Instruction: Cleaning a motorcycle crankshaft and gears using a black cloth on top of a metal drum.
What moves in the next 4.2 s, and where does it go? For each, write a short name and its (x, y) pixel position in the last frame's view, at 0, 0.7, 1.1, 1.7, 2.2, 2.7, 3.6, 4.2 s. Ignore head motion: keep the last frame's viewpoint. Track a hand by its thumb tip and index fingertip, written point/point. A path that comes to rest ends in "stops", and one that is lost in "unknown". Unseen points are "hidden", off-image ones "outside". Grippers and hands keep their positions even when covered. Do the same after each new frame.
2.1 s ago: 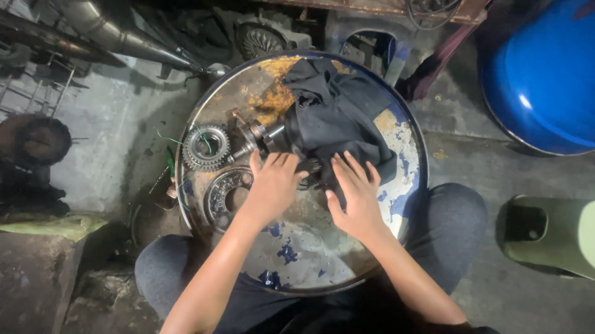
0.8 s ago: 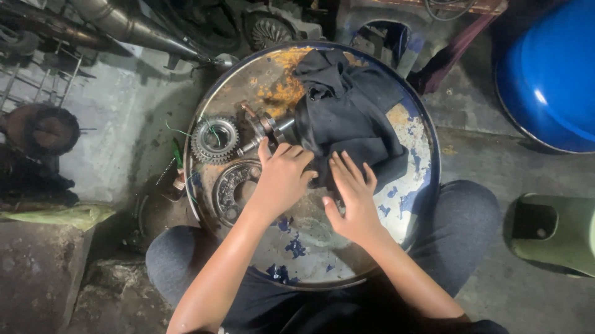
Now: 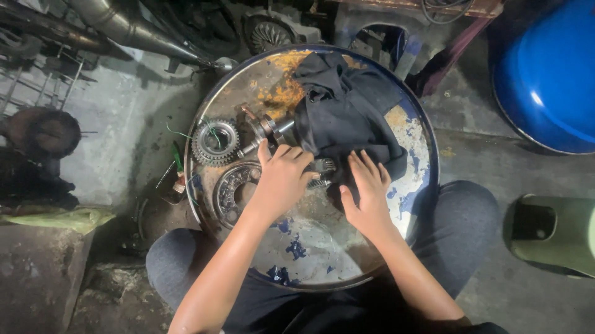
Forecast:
right hand: (340, 184)/(347, 158) (338, 183)/(341, 160) (352, 157)/(355, 161) (329, 192)/(335, 157) (330, 195)/(333, 160) (332, 191)/(335, 157) (345, 172)/(337, 161) (341, 174)/(334, 162)

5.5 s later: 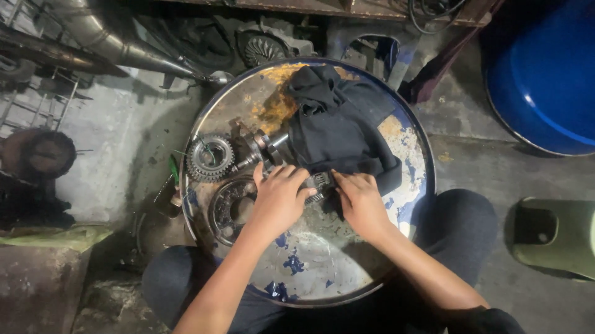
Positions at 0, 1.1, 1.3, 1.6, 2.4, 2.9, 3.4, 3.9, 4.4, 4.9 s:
right hand: (337, 190)/(333, 173) (339, 187)/(342, 169) (340, 190)/(339, 170) (356, 177)/(350, 176) (333, 195)/(328, 168) (321, 201)/(324, 173) (327, 194)/(325, 170) (326, 200)/(323, 173) (330, 194)/(327, 168) (327, 201)/(323, 173)

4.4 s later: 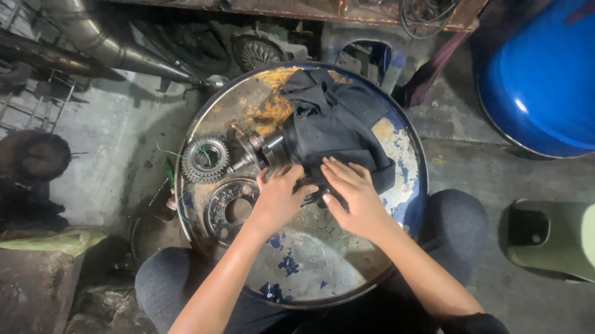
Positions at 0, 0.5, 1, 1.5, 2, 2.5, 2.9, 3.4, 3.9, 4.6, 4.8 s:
right hand: (324, 195)/(320, 169) (321, 201)/(317, 173) (326, 195)/(323, 169) (319, 205)/(315, 176) (319, 204)/(314, 177) (325, 194)/(320, 169) (322, 197)/(318, 173) (318, 203)/(313, 178) (324, 195)/(320, 170) stops

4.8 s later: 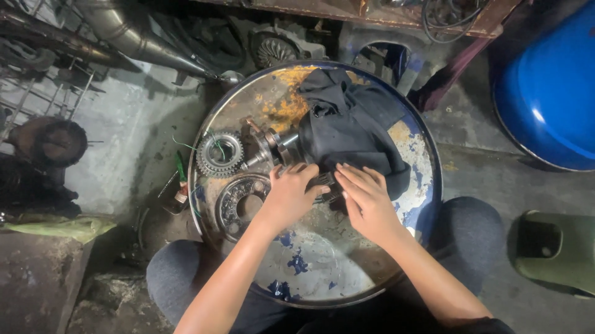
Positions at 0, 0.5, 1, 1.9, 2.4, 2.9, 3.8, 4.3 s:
right hand: (346, 190)/(334, 173) (348, 184)/(338, 179) (356, 182)/(344, 184) (334, 200)/(329, 178) (335, 200)/(329, 177) (340, 196)/(330, 177) (331, 193)/(338, 165) (343, 201)/(344, 173)

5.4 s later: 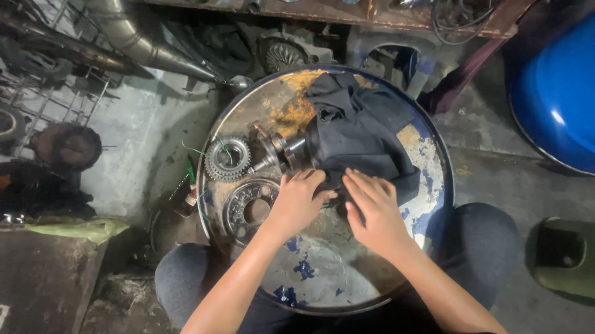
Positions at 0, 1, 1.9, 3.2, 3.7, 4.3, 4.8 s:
right hand: (347, 201)/(342, 180) (361, 193)/(353, 178) (350, 192)/(345, 179) (356, 186)/(348, 179) stops

